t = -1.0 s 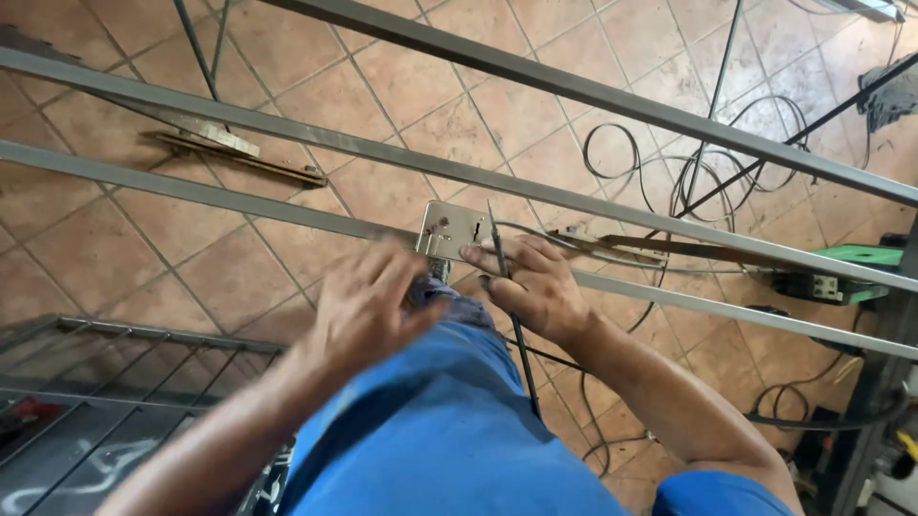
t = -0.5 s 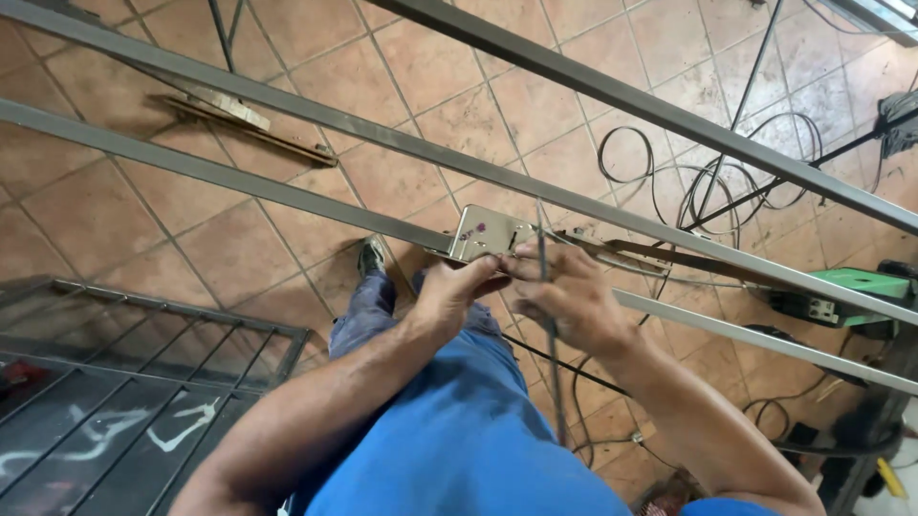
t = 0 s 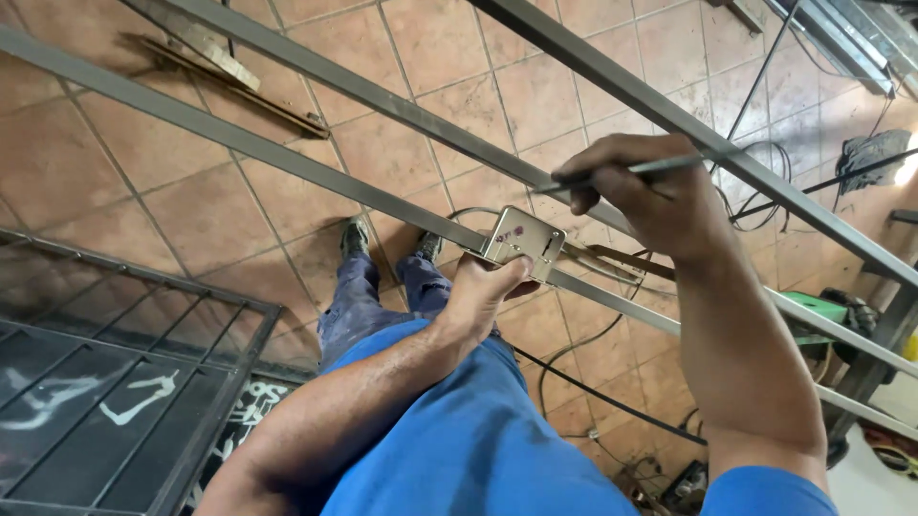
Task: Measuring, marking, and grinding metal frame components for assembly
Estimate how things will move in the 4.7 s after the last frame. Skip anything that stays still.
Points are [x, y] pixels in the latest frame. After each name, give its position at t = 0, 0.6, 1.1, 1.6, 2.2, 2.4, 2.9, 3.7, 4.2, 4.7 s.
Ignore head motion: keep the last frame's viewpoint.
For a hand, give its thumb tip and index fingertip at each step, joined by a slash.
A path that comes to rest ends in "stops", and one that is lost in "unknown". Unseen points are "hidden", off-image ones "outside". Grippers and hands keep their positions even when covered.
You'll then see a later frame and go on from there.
metal mortise lock case: [522, 241] [519, 253] [523, 248] [524, 238] [515, 244] [551, 316] [588, 491] outside outside outside
pointed metal scribing rod: [641, 169] [537, 120] [577, 110] [571, 101] [637, 295] [650, 406] outside outside outside outside
left hand: [531, 266]/[515, 237] [526, 270]/[506, 242] [525, 270]/[508, 263] [533, 258]/[516, 236] [532, 264]/[517, 242] [550, 355]/[545, 329] [588, 515]/[573, 494] outside outside outside
right hand: [588, 171]/[559, 172] [490, 188]/[496, 206] [531, 143]/[530, 162] [523, 140]/[526, 155] [546, 194]/[533, 199] [597, 249]/[579, 257] outside outside outside outside

